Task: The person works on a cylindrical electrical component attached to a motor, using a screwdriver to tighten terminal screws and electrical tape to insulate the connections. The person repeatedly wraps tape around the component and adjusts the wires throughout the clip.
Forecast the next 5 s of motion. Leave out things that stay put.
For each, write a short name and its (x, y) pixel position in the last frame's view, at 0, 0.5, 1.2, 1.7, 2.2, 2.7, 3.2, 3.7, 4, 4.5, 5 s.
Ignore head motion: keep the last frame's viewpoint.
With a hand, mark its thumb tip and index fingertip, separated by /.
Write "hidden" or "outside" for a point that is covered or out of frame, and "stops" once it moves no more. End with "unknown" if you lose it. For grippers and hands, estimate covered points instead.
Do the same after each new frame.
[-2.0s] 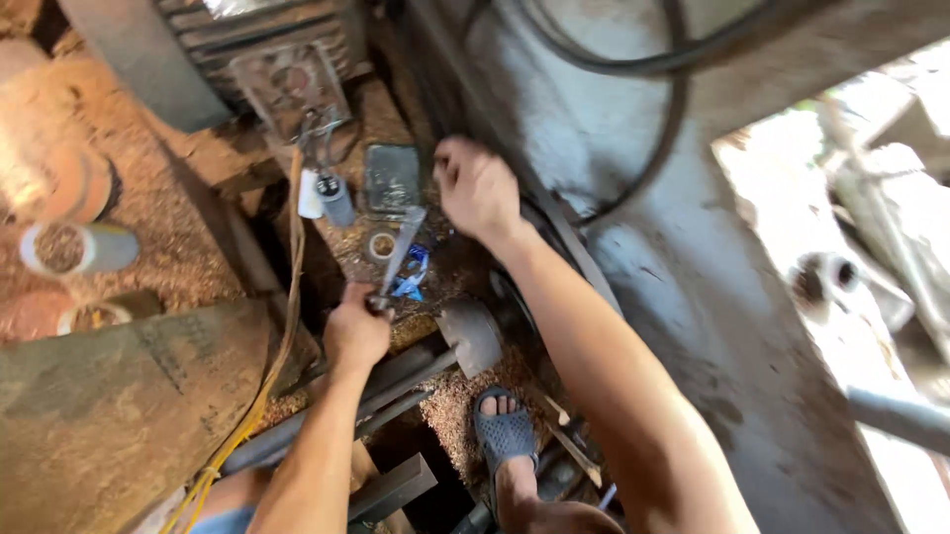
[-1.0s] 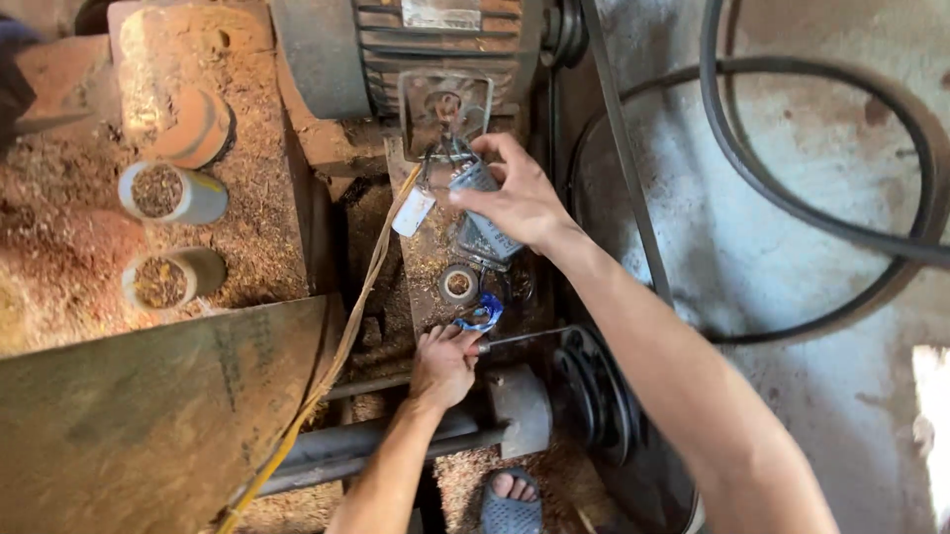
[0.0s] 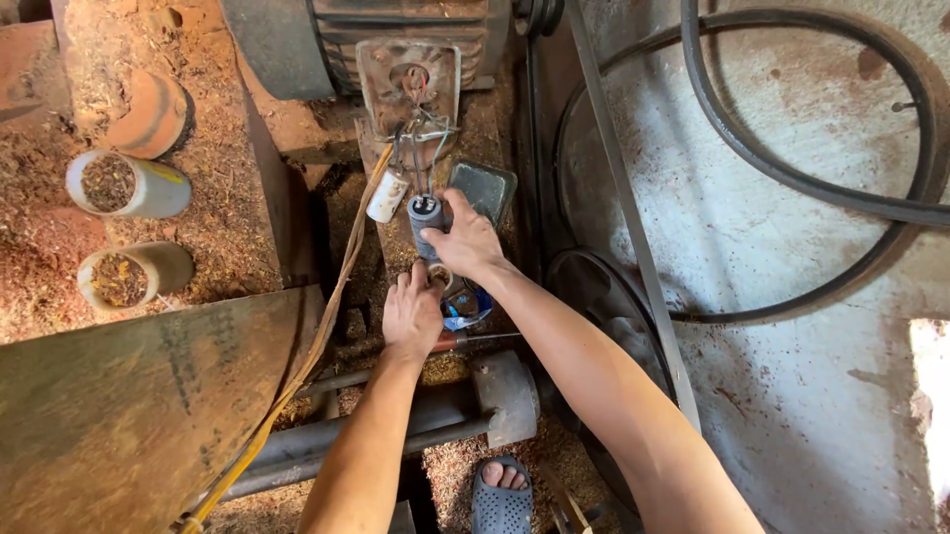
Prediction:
grey cylindrical capacitor: (426, 224) (407, 236) stops
roll of black electrical tape: (438, 277) (426, 329) (416, 378) (416, 401) (409, 392) (403, 391) (428, 451) (414, 468) (415, 480) (430, 463) (391, 446)
left hand: (429, 298)/(437, 291) (404, 348)/(428, 315) (409, 376)/(402, 346) (410, 412)/(401, 392) (390, 405)/(407, 342) (415, 412)/(407, 340) (364, 435)/(400, 364) (403, 458)/(426, 409) (412, 457)/(443, 417) (416, 468)/(437, 416) (389, 457)/(412, 433)
right hand: (427, 233)/(441, 193) (426, 283)/(404, 255) (439, 410)/(431, 361) (466, 379)/(443, 336) (421, 429)/(422, 386) (411, 458)/(418, 404) (464, 487)/(450, 447) (489, 462)/(447, 434) (484, 476)/(448, 443) (490, 459)/(490, 459) (522, 459)/(489, 376)

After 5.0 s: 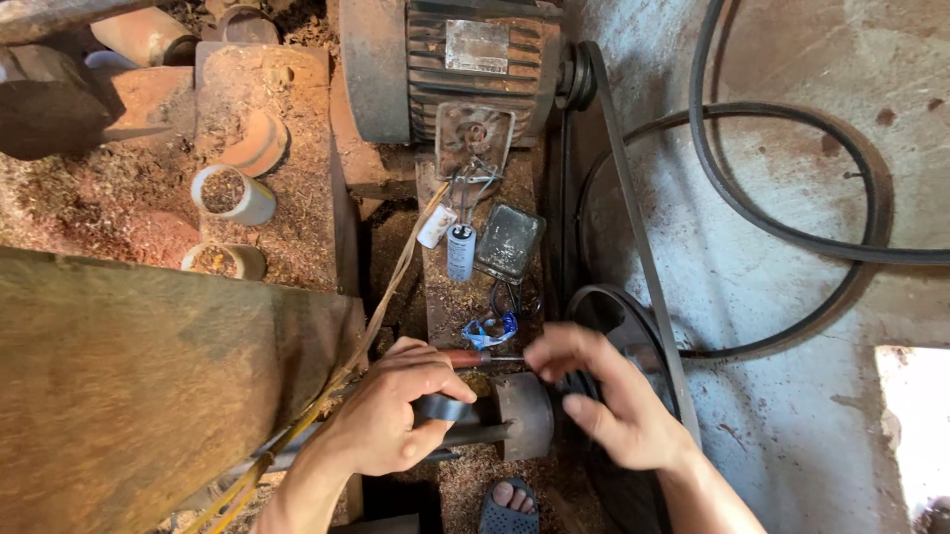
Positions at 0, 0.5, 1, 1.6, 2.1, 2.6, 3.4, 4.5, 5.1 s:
roll of black electrical tape: (442, 406) (445, 406) (445, 400) (450, 371) (406, 386) hidden hidden (508, 291) (503, 297)
strip of black tape: hidden hidden hidden (515, 366) (515, 361) (467, 407) hidden (598, 280) (523, 300)
left hand: (438, 419)/(460, 400) (446, 424)/(456, 403) (438, 419)/(446, 397) (473, 383)/(469, 352) (445, 387)/(451, 369) (435, 404)/(429, 409) (454, 330)/(440, 331) (509, 315)/(528, 294) (480, 287)/(480, 272)
right hand: (555, 425)/(533, 353) (481, 415)/(466, 390) (486, 387)/(478, 390) (572, 359)/(565, 361) (604, 333)/(598, 340) (465, 424)/(433, 360) (485, 365)/(488, 364) (601, 293)/(613, 275) (553, 316)/(553, 293)

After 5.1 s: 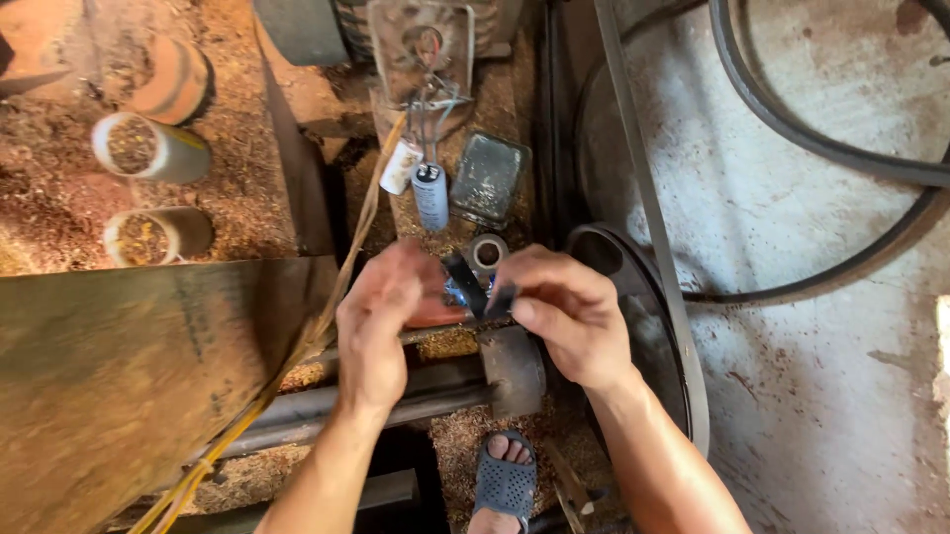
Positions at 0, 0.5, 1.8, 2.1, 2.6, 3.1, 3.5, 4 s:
grey cylindrical capacitor: (430, 197) (430, 197) (430, 197) (423, 190) (397, 185) (398, 189) (406, 194) (408, 194)
strip of black tape: (475, 294) (456, 320) (496, 214) (498, 195) (452, 195) (455, 199) (463, 196) (446, 193)
left hand: (419, 283)/(426, 255) (430, 306)/(435, 291) (439, 245)/(398, 201) (447, 204)/(415, 181) (401, 200)/(390, 159) (406, 205)/(390, 162) (415, 208)/(401, 144) (394, 208)/(405, 159)
right hand: (515, 310)/(513, 282) (490, 412)/(476, 403) (517, 209)/(520, 208) (501, 195)/(501, 188) (435, 154)/(431, 151) (429, 168)/(426, 164) (434, 169)/(426, 162) (426, 180)/(422, 172)

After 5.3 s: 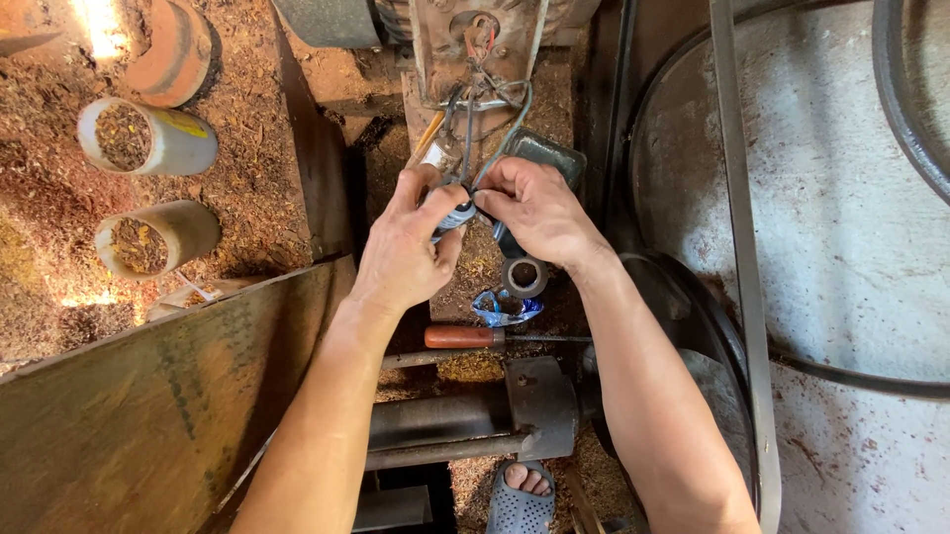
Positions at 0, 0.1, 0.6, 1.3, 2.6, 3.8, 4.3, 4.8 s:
strip of black tape: (502, 234) (494, 236) (476, 217) (474, 189) (460, 166) (450, 167) (455, 162) (475, 189)
left hand: (452, 235)/(462, 195) (450, 236)/(465, 196) (444, 235)/(465, 199) (451, 240)/(466, 196) (441, 244)/(481, 183) (443, 241)/(424, 113) (459, 237)/(405, 111) (454, 233)/(466, 161)
right hand: (477, 199)/(486, 197) (479, 205)/(480, 197) (485, 243)/(492, 232) (457, 165)/(472, 195) (481, 156)/(462, 124) (465, 158)/(449, 150) (470, 134)/(462, 131) (490, 204)/(487, 197)

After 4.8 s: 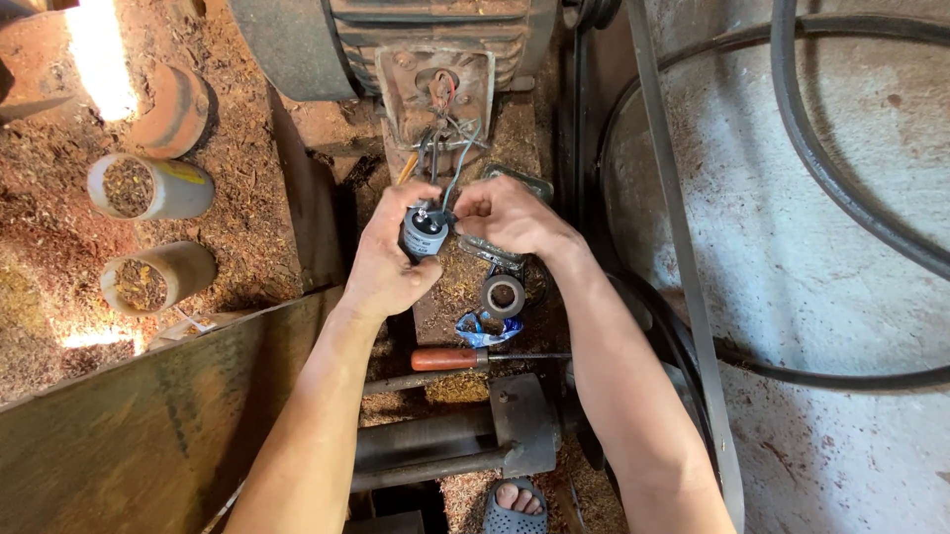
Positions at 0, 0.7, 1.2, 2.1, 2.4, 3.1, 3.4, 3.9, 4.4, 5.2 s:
strip of black tape: (447, 218) (458, 212) (449, 227) (445, 233) (446, 235) (442, 221) (435, 218) (443, 217) (437, 220) (423, 224)
left hand: (426, 260)/(432, 194) (432, 260)/(428, 208) (448, 254)/(431, 201) (451, 255)/(417, 215) (445, 256)/(423, 221) (458, 257)/(431, 215) (459, 262)/(437, 223) (434, 211)/(419, 228) (425, 232)/(415, 210) (419, 229)/(416, 222)
right hand: (462, 231)/(459, 225) (453, 231)/(446, 205) (460, 243)/(462, 236) (456, 246)/(455, 238) (451, 245)/(454, 237) (455, 232)/(448, 222) (450, 230)/(451, 230) (449, 230)/(453, 215) stops

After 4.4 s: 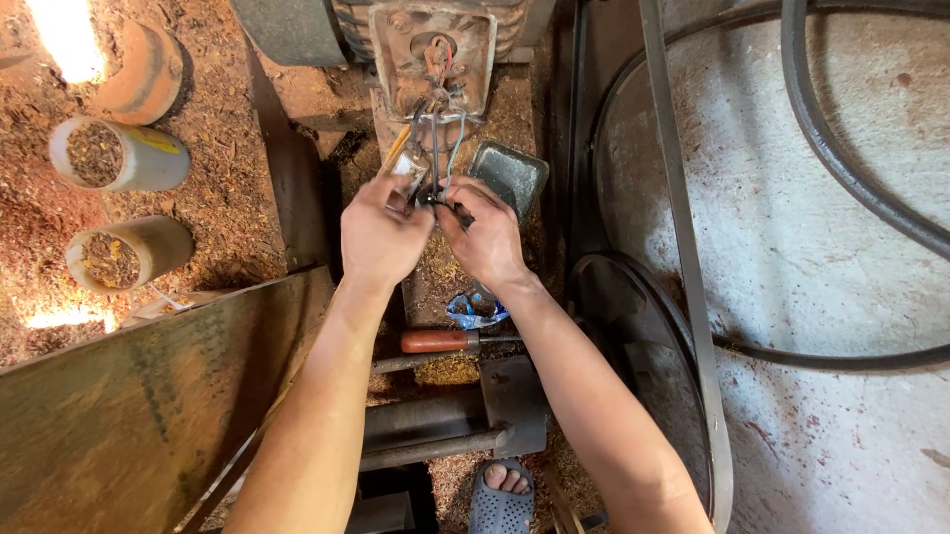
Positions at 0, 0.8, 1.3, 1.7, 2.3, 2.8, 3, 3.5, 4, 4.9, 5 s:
grey cylindrical capacitor: (425, 200) (428, 208) (443, 210) (439, 215) (440, 211) (444, 207) (438, 206) (410, 223) (422, 214) stops
strip of black tape: (432, 197) (416, 202) (449, 192) (447, 193) (445, 195) (448, 200) (449, 203) (452, 208) (456, 216) (442, 203) (442, 203)
left hand: (419, 209)/(408, 187) (412, 206)/(409, 200) (433, 192)/(453, 182) (439, 173)/(457, 162) (443, 166)/(467, 150) (448, 232)/(430, 168) (443, 229)/(427, 171) (431, 251)/(431, 186) (428, 245)/(428, 183) stops
right hand: (442, 209)/(448, 197) (438, 208)/(446, 199) (451, 210)/(451, 196) (445, 211)/(449, 199) (471, 201)/(453, 191) (473, 192)/(456, 182) (475, 186)/(451, 176) (468, 221)/(462, 213) (467, 236)/(460, 229) (483, 164)/(455, 183) (481, 177)/(469, 182)

